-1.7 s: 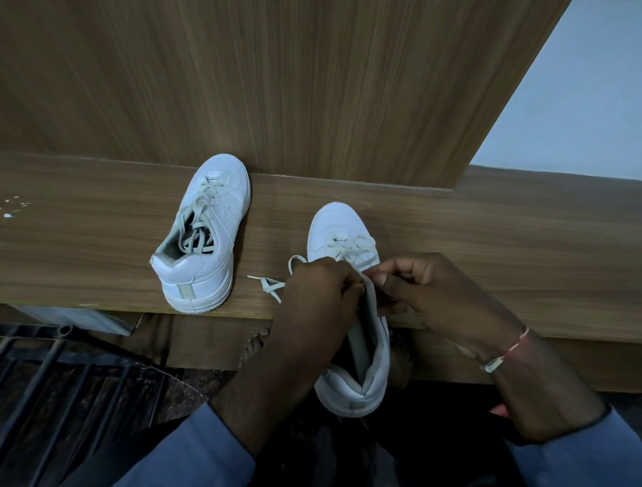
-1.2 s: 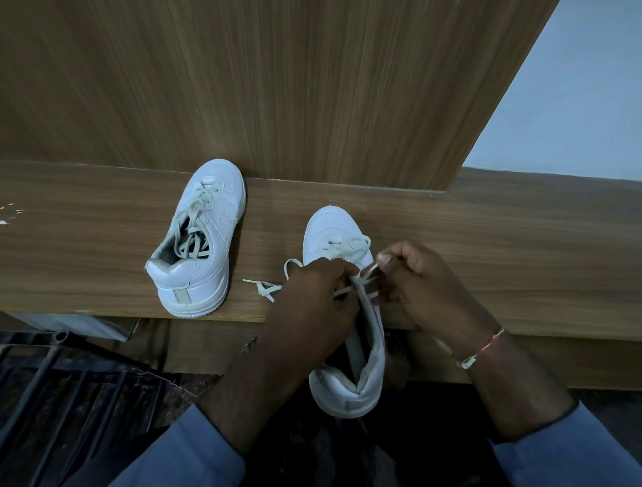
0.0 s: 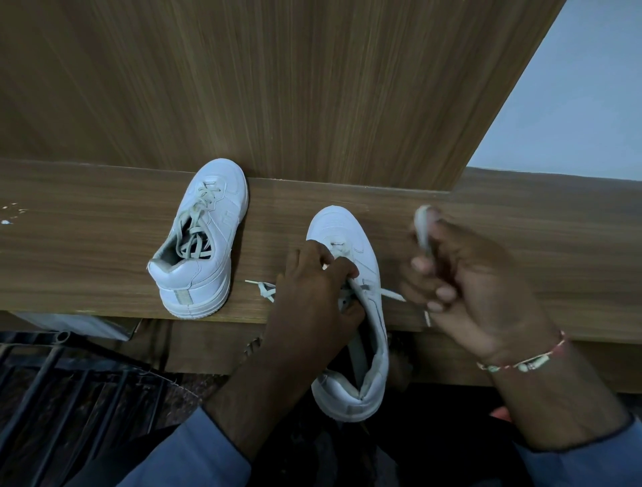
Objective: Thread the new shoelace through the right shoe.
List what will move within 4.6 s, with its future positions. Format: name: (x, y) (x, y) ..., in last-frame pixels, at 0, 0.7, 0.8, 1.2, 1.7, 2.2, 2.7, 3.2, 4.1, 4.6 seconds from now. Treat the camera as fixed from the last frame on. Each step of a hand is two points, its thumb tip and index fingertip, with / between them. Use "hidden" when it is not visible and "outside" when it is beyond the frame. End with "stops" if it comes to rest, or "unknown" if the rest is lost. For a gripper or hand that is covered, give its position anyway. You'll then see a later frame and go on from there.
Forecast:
white shoelace: (386, 292) (394, 257) (372, 277) (402, 283) (378, 281) (382, 274) (398, 268) (402, 270) (361, 273) (357, 271)
left hand: (359, 296)/(354, 274) (348, 306)/(358, 274) (347, 302)/(358, 269) (339, 299)/(340, 259) (338, 289)/(337, 264) (340, 283)/(339, 262) (362, 299)/(380, 257) (360, 289)/(377, 274) (305, 256)/(311, 246) (289, 249)/(305, 241)
right hand: (418, 219)/(419, 235) (419, 208)/(390, 219) (371, 262)/(366, 276) (399, 220)/(394, 262) (408, 220)/(400, 252) (431, 204)/(414, 237) (423, 208)/(405, 241) (452, 202)/(429, 234) (434, 218)/(420, 254) (404, 240)/(404, 245)

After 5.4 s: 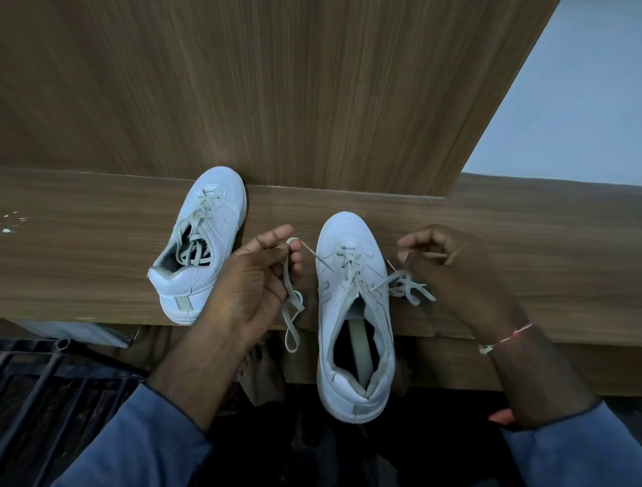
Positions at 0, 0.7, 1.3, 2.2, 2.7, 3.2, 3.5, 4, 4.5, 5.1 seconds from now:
white shoelace: (353, 276) (338, 262) (347, 263) (350, 274) (351, 252) (350, 253) (351, 253) (350, 255) stops
left hand: (289, 250)/(294, 228) (302, 266)/(305, 229) (351, 267)/(359, 274) (280, 248)/(287, 268) (369, 306)/(361, 254) (344, 296)/(351, 288) (342, 295)/(350, 281) (343, 312)/(344, 306) (337, 298)/(338, 302) (335, 307)/(336, 317)
right hand: (401, 253)/(398, 247) (370, 243)/(370, 218) (356, 258)/(343, 253) (387, 257)/(377, 264) (403, 241)/(397, 246) (366, 270)/(368, 260) (364, 267)/(370, 263) (359, 269)/(366, 267) (365, 269)/(368, 264) (356, 273)/(360, 273)

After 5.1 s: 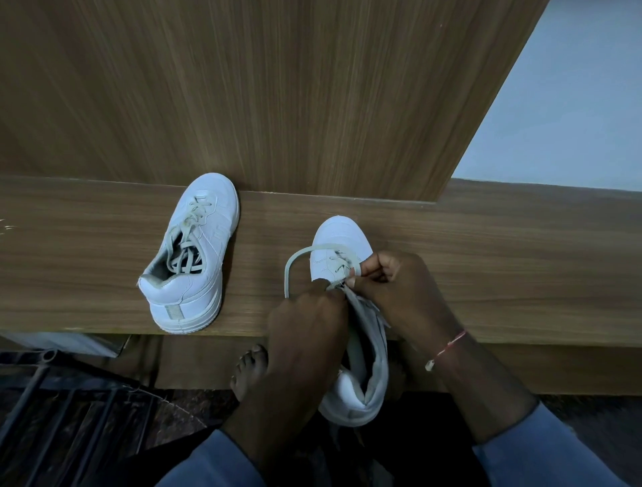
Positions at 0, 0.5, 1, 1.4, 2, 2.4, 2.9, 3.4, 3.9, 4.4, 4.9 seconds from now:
white shoelace: (339, 261) (337, 260) (343, 281) (342, 283) (342, 281) (322, 281) (344, 282) (339, 277) (334, 285) (341, 290) (340, 291)
left hand: (328, 313)/(329, 323) (341, 322)/(333, 336) (312, 264)/(316, 300) (343, 301)/(304, 331) (323, 291)/(315, 324) (299, 234)/(316, 281) (342, 295)/(316, 327) (342, 287)/(301, 323) (328, 280)/(321, 302) (345, 309)/(308, 331) (343, 314)/(311, 330)
right hand: (349, 279)/(353, 279) (349, 271)/(352, 278) (353, 270)/(354, 274) (353, 273)/(354, 273) (354, 272)/(355, 274) (354, 270)/(356, 275) (353, 270)/(354, 273) (345, 280)/(344, 278) (342, 281)/(347, 281) (353, 271)/(347, 269) (338, 259)/(342, 282)

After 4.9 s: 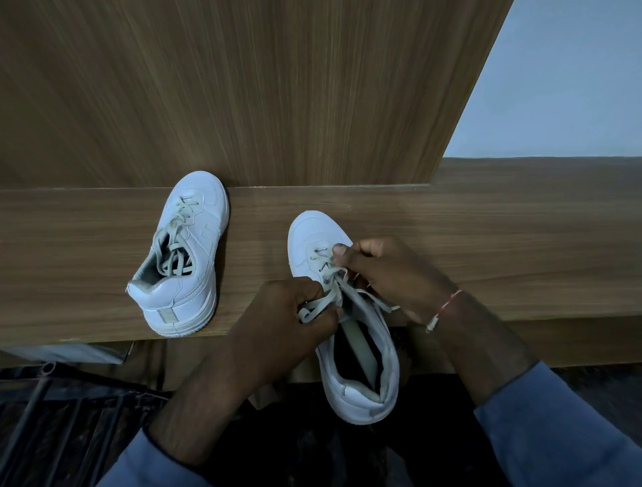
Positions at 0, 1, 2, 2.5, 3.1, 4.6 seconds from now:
white sneaker: (341, 315) (344, 315) (344, 315) (345, 315) (341, 316) (339, 301)
white shoelace: (333, 281) (343, 282) (338, 281) (339, 274) (327, 280) (337, 269)
left hand: (337, 304)/(305, 324) (349, 303)/(341, 295) (336, 312)/(340, 307) (320, 289)/(341, 283) (306, 301)/(319, 296) (340, 276)/(322, 288)
right hand: (329, 249)/(336, 272) (345, 270)/(341, 276) (336, 273)/(345, 282) (340, 274)/(346, 284) (340, 266)/(337, 273) (342, 278)/(337, 252)

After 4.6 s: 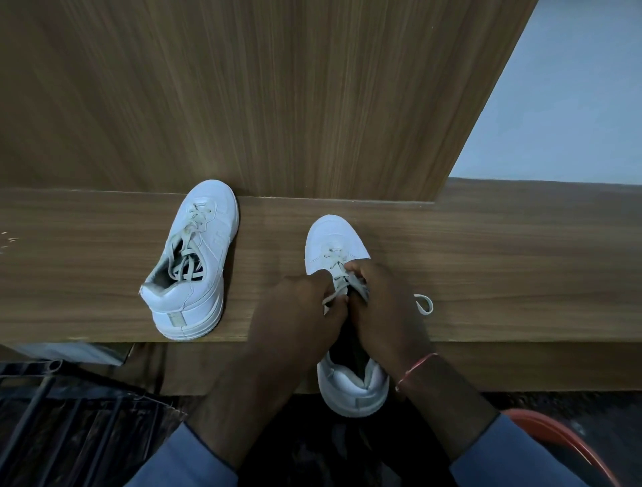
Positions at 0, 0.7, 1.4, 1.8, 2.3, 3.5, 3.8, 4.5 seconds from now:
white shoelace: (343, 281) (335, 277) (358, 261) (354, 279) (368, 205) (338, 284) (339, 276) (319, 280)
left hand: (347, 288)/(328, 300) (279, 248)/(294, 246) (305, 268)/(310, 251) (291, 279)/(290, 280) (359, 233)/(368, 176) (325, 292)/(330, 301) (328, 287)/(340, 296) (265, 248)/(280, 267)
right hand: (348, 290)/(343, 265) (347, 263)/(340, 260) (443, 223)/(426, 225) (462, 232)/(446, 228) (500, 197)/(485, 194) (337, 293)/(334, 296) stops

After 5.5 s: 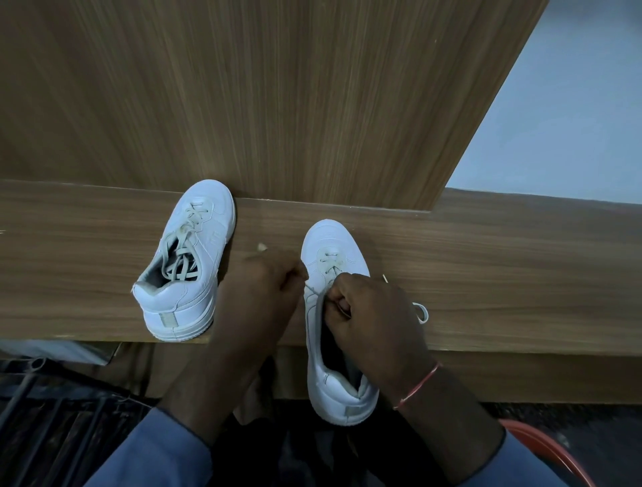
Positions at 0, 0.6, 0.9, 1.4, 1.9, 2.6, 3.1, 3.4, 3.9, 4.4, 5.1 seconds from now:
white sneaker: (335, 320) (335, 320) (329, 321) (330, 321) (330, 321) (332, 322) (332, 322) (318, 329) (323, 328) (324, 331) (322, 317)
white shoelace: (329, 273) (334, 267) (331, 268) (330, 271) (322, 294) (298, 285) (332, 288) (313, 286) (313, 289) (314, 293) (326, 277)
left hand: (295, 274)/(297, 281) (321, 283)/(320, 300) (318, 283)/(317, 307) (312, 294)/(308, 322) (278, 256)/(283, 280) (260, 230)/(259, 258) (325, 282)/(310, 311) (306, 284)/(291, 302) (317, 296)/(310, 284) (310, 312)/(310, 309) (315, 279)/(319, 286)
right hand: (332, 297)/(337, 305) (331, 299)/(335, 305) (329, 298)/(331, 303) (330, 298)/(329, 304) (333, 299)/(330, 302) (334, 298)/(333, 286) (341, 307)/(334, 275) (331, 308)/(329, 295) (330, 312)/(337, 318) (332, 311)/(329, 315) (335, 293)/(334, 297)

